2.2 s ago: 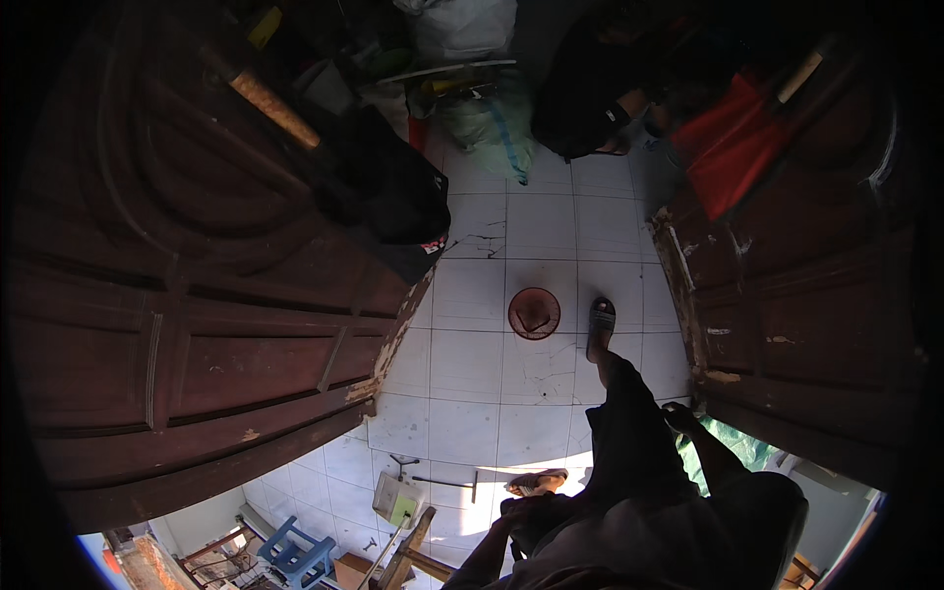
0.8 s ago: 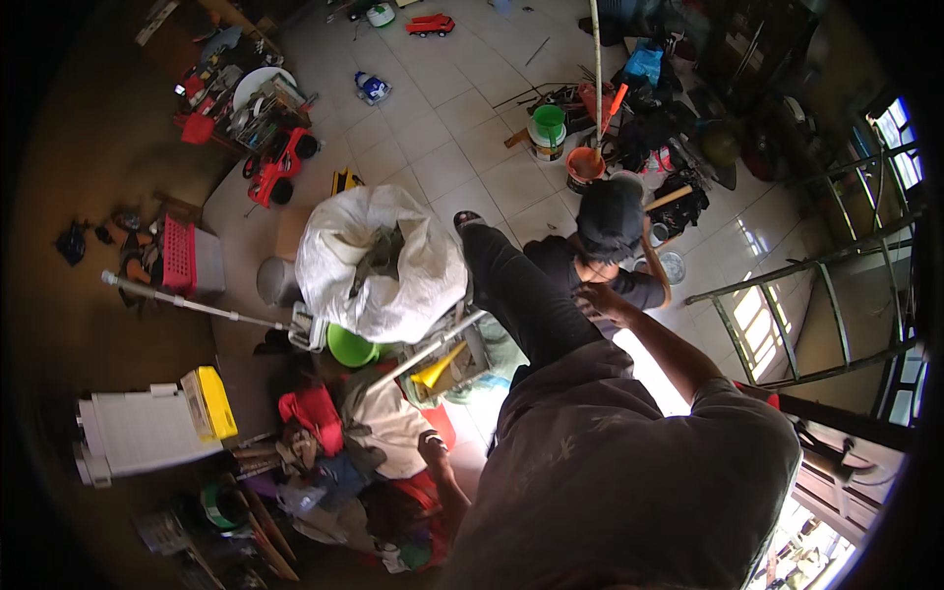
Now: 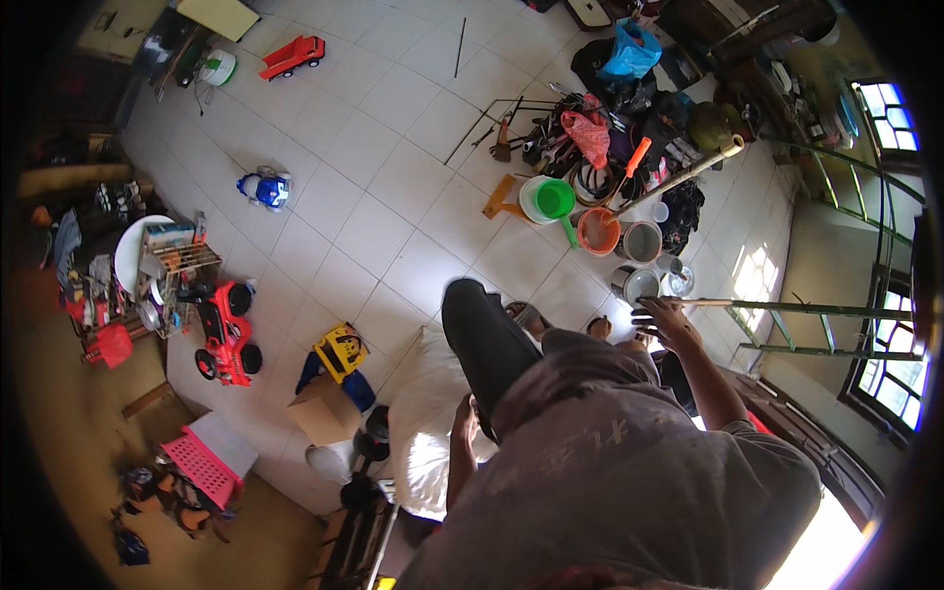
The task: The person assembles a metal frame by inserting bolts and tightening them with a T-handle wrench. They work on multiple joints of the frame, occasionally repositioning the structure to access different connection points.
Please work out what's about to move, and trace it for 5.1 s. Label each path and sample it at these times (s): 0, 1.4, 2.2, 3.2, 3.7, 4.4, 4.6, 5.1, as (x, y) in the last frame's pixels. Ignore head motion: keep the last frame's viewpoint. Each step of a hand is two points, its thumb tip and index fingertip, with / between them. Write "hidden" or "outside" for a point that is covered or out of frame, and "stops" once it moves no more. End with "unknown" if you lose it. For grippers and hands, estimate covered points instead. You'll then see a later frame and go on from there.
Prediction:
black T-handle socket wrench: hidden hidden (590, 119) (529, 121) (400, 238) (494, 501) (561, 516) (605, 524)
left hand: (470, 393)/(482, 393) (445, 95)/(446, 103) (445, 114)/(445, 122) (571, 76)/(576, 82) (486, 158)/(491, 161) unknown
right hand: (644, 300)/(636, 301) (565, 122)/(571, 130) (592, 117)/(592, 127) (511, 159)/(501, 155) (389, 263)/(367, 249) (499, 496)/(492, 487) (548, 519)/(541, 512) (609, 523)/(600, 520)

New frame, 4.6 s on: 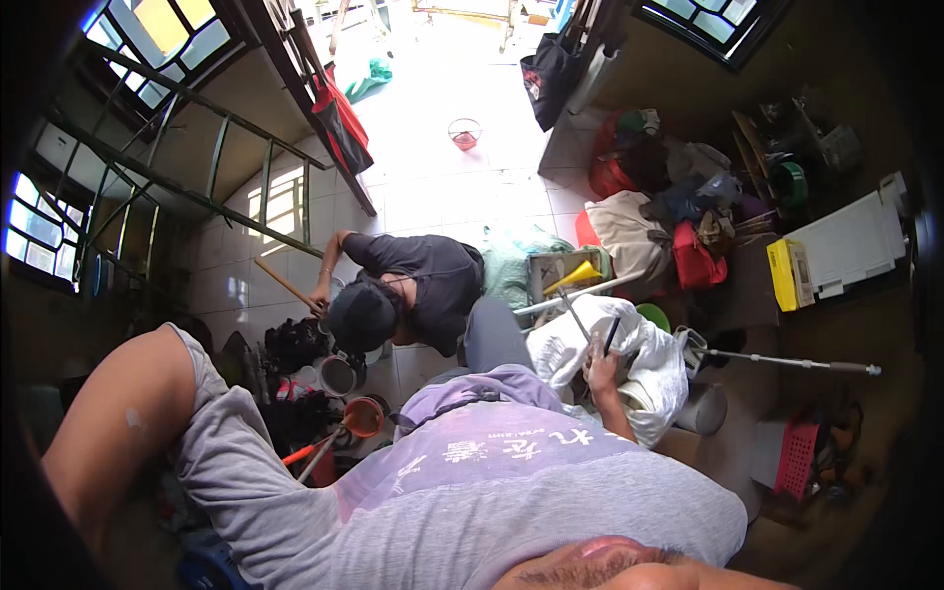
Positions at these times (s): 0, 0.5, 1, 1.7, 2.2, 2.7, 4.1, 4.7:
black T-handle socket wrench: (583, 327) (565, 190) (505, 105) (505, 102) (499, 38) stops
right hand: (595, 339)/(592, 360) (560, 186)/(565, 203) (512, 104)/(519, 109) (511, 99)/(508, 101) (500, 40)/(497, 42) (503, 47)/(500, 47) (498, 48)/(496, 46) (495, 45)/(499, 43)

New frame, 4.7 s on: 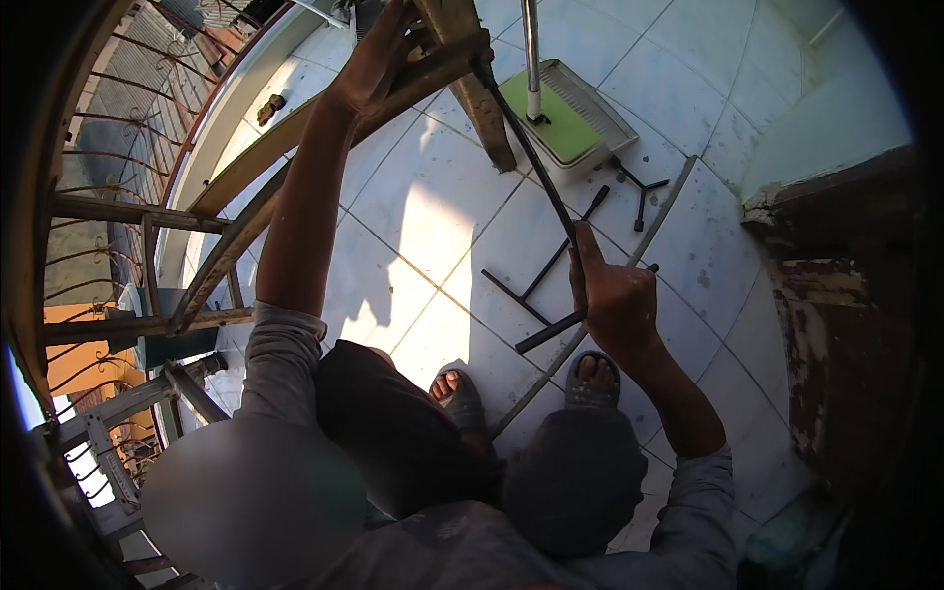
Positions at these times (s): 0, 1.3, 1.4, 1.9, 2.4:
black T-handle socket wrench: (553, 198) (549, 166) (544, 171) (538, 171) (547, 171)
left hand: outside (465, 92)/(458, 101) (406, 48)/(394, 70) (414, 59)/(412, 102) (415, 58)/(415, 105)
right hand: (572, 258)/(577, 227) (610, 235)/(562, 213) (603, 233)/(556, 211) (562, 237)/(559, 200) (581, 236)/(561, 212)

